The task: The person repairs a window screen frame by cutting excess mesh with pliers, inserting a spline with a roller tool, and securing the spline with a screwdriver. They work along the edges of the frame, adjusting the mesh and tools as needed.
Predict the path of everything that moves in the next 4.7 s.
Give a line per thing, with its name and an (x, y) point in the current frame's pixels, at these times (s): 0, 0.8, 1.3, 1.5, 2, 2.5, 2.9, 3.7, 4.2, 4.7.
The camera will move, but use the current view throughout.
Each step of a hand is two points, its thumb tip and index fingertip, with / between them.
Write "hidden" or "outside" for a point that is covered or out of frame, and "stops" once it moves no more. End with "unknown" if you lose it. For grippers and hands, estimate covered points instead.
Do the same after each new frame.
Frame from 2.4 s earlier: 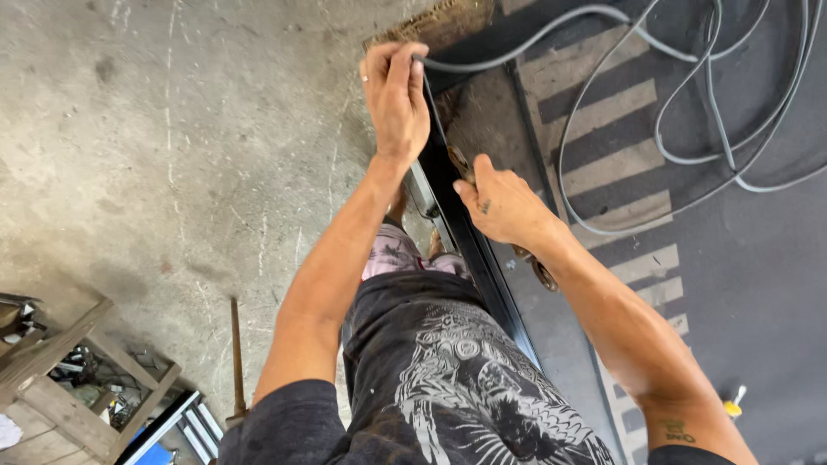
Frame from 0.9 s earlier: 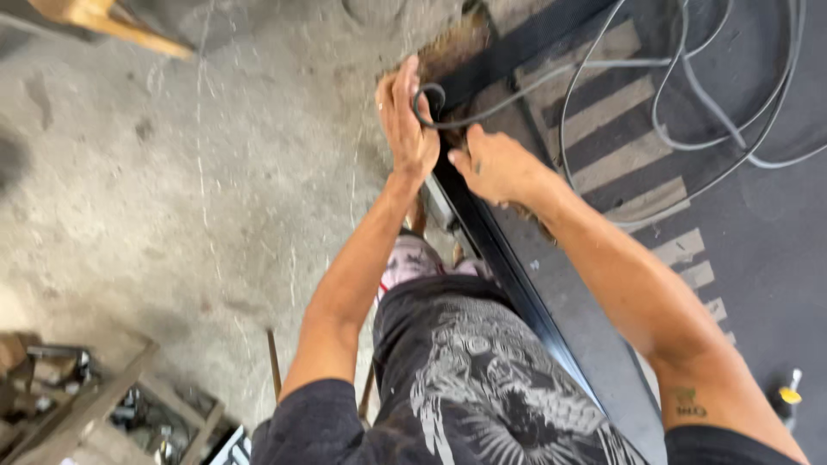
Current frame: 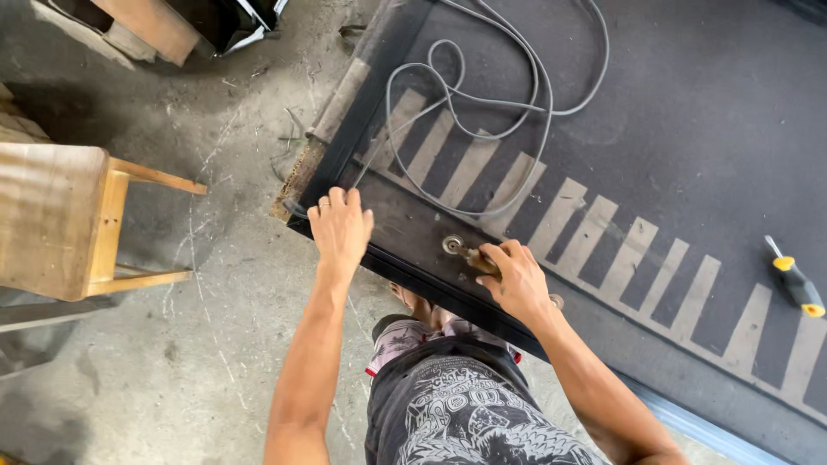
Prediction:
grey rubber spline cord: (465, 110) (513, 156) (511, 173) stops
green-handled tin snips: hidden hidden hidden hidden outside outside outside (302, 187) (255, 290) (321, 266)
left hand: (369, 215)/(356, 199) (480, 257)/(496, 216) (211, 190)/(225, 176) (200, 131)/(211, 122) outside outside outside (215, 197)/(234, 204) (284, 195)/(288, 186) (301, 198)/(298, 179)
right hand: (482, 281)/(485, 248) (358, 279)/(361, 253) (396, 210)/(408, 209) (363, 152)/(372, 153) (159, 27)/(178, 16) (268, 54)/(287, 65) (259, 1)/(282, 13) (233, 220)/(291, 204) (226, 330)/(234, 309) (328, 306)/(308, 301)

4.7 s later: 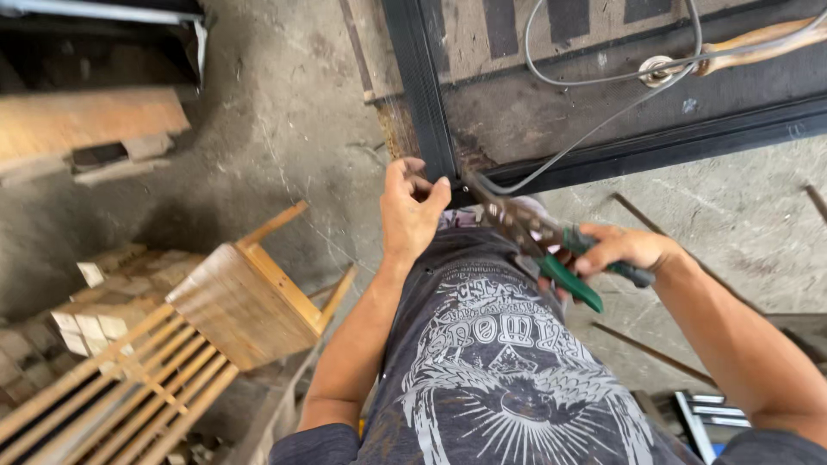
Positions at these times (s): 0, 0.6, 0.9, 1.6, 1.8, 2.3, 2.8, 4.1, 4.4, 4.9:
grey rubber spline cord: (633, 71) (633, 71) (633, 71) (623, 83) (628, 79) (637, 75) (630, 76) (602, 68) stops
green-handled tin snips: (543, 242) (550, 234) (571, 244) (544, 224) (543, 225) (536, 220) (528, 231) (488, 233) (485, 228) (478, 214)
narrow strip of dark screen mesh: (398, 110) (398, 110) (398, 110) (396, 111) (400, 106) (398, 99) (397, 96) (385, 54) (385, 42) (379, 29)
left hand: (446, 182)/(422, 164) (443, 176)/(420, 160) (448, 187)/(417, 167) (462, 169)/(445, 161) (461, 157)/(448, 155) (455, 154)/(443, 150) (452, 156)/(441, 148) (430, 170)/(415, 139) (431, 173)/(414, 137) (423, 167)/(390, 123)
right hand: (584, 274)/(537, 270) (607, 244)/(558, 254) (629, 261)/(581, 265) (604, 246)/(541, 244) (600, 230)/(540, 249) (589, 233)/(527, 251) (564, 255)/(514, 256) (515, 260)/(491, 249) (502, 269)/(488, 252) (491, 238)/(479, 233)

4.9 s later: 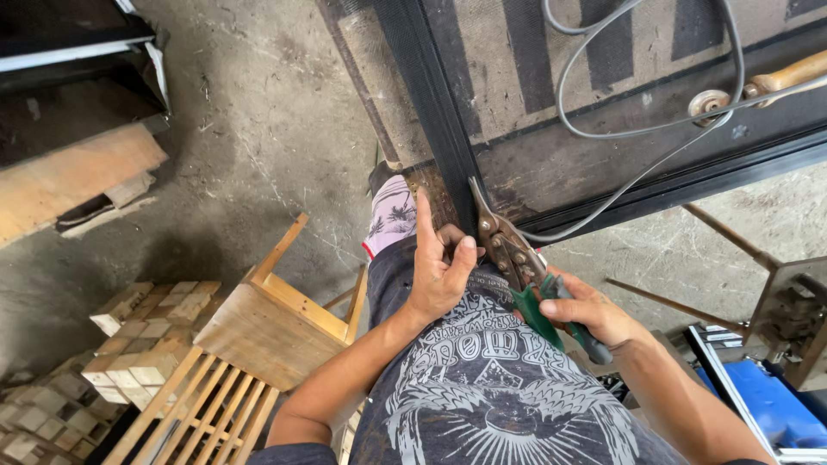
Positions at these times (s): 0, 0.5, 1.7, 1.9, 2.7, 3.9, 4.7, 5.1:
green-handled tin snips: (527, 274) (514, 251) (488, 195) (487, 190) (465, 121) (457, 91) (436, 47) (426, 26)
narrow strip of dark screen mesh: (407, 116) (391, 94) (361, 22) (356, 16) outside outside outside outside
left hand: (469, 243)/(422, 194) (468, 240)/(447, 197) (469, 243)/(447, 199) (468, 243)/(448, 200) (469, 243)/(449, 197) outside outside outside
right hand: (549, 304)/(525, 281) (533, 274)/(509, 264) (501, 219)/(483, 246) (494, 209)/(480, 240) (480, 123)/(461, 172) (452, 89)/(452, 114) (413, 59)/(423, 87) (406, 23)/(413, 59)

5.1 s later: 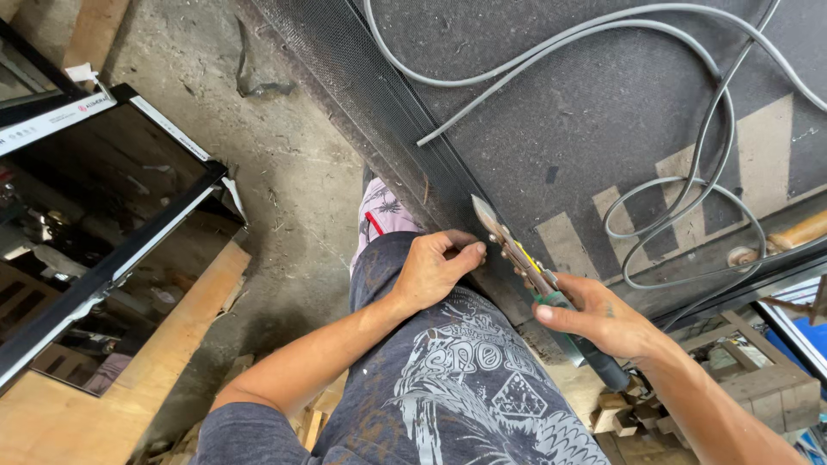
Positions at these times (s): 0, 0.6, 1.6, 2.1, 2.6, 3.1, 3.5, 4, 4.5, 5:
green-handled tin snips: (543, 287) (513, 245) (494, 210) (465, 180) (442, 145) (397, 87) (368, 36) outside outside outside
narrow strip of dark screen mesh: (407, 168) (381, 143) (362, 104) (362, 103) (364, 102) (350, 95) (351, 91) (344, 78) (335, 96) (82, 172)
left hand: (479, 248)/(483, 248) (479, 251)/(481, 249) (477, 250)/(479, 253) (475, 251)/(480, 246) (477, 252)/(478, 254) (476, 252)/(479, 253) (476, 256)/(478, 257) (476, 253)/(479, 256) (460, 261)/(466, 257) (190, 364)/(202, 354)
right hand: (541, 310)/(529, 291) (513, 277)/(508, 274) (485, 229)/(484, 223) (463, 198)/(456, 206) (437, 165)/(426, 172) (386, 104)/(404, 143) (352, 40)/(372, 97) outside/(331, 43) outside/(294, 12) outside/(194, 16)

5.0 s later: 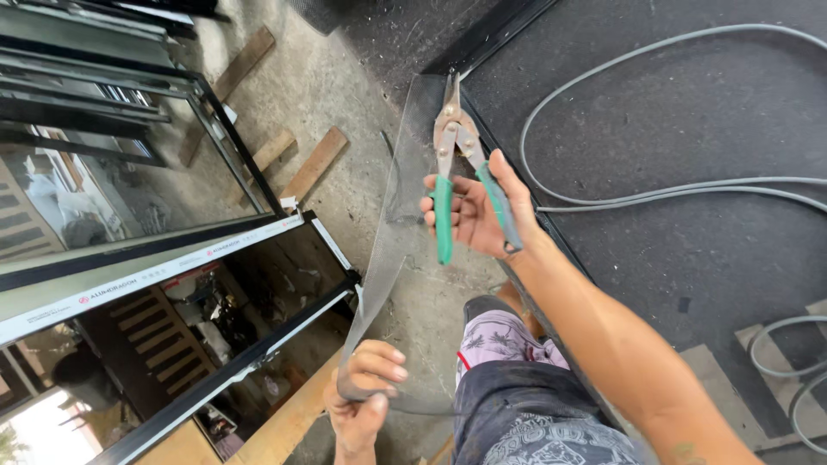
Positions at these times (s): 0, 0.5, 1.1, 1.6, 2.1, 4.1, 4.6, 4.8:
green-handled tin snips: (463, 165) (459, 221) (681, 457) outside outside outside stops
narrow strip of dark screen mesh: (385, 258) (301, 296) (246, 370) (348, 351) (401, 309) stops
left hand: (387, 400)/(394, 396) (337, 346)/(346, 346) (260, 430)/(255, 427) (348, 437)/(332, 431) (548, 433)/(555, 399) (572, 402)/(564, 394) (667, 397)/(704, 379) (631, 394)/(657, 391)
right hand: (503, 152)/(431, 185) (477, 242)/(435, 260) outside/(624, 453) outside outside outside outside outside

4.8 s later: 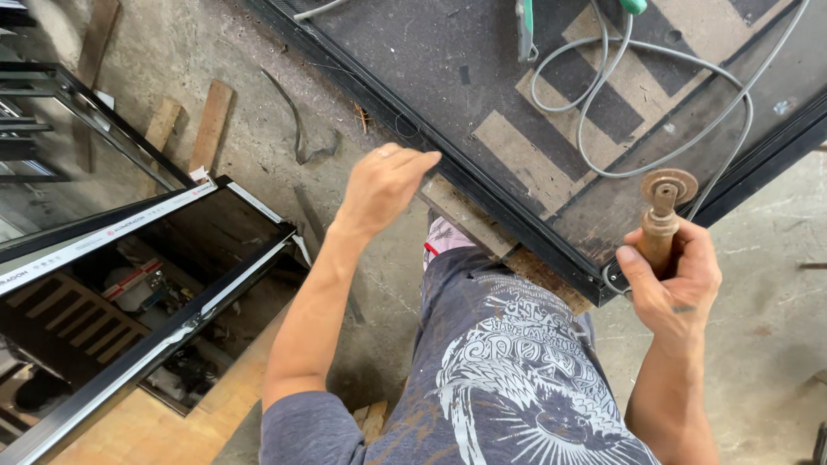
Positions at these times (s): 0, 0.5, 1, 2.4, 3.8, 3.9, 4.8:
wooden-handled spline roller: (658, 245) (666, 264) (679, 288) (684, 274) outside (759, 373) (657, 304)
grey rubber spline cord: (607, 71) (607, 71) (607, 71) (683, 166) (710, 215) stops
left hand: (420, 170)/(436, 155) (322, 235)/(321, 216) (434, 167)/(406, 130) (602, 267)/(678, 218) (606, 252)/(677, 206) stops
right hand: (625, 248)/(655, 228) (639, 266)/(668, 246) (646, 282)/(675, 270) (647, 266)/(682, 262) (742, 384)/(758, 332) (678, 373)/(708, 346) (650, 319)/(639, 273)

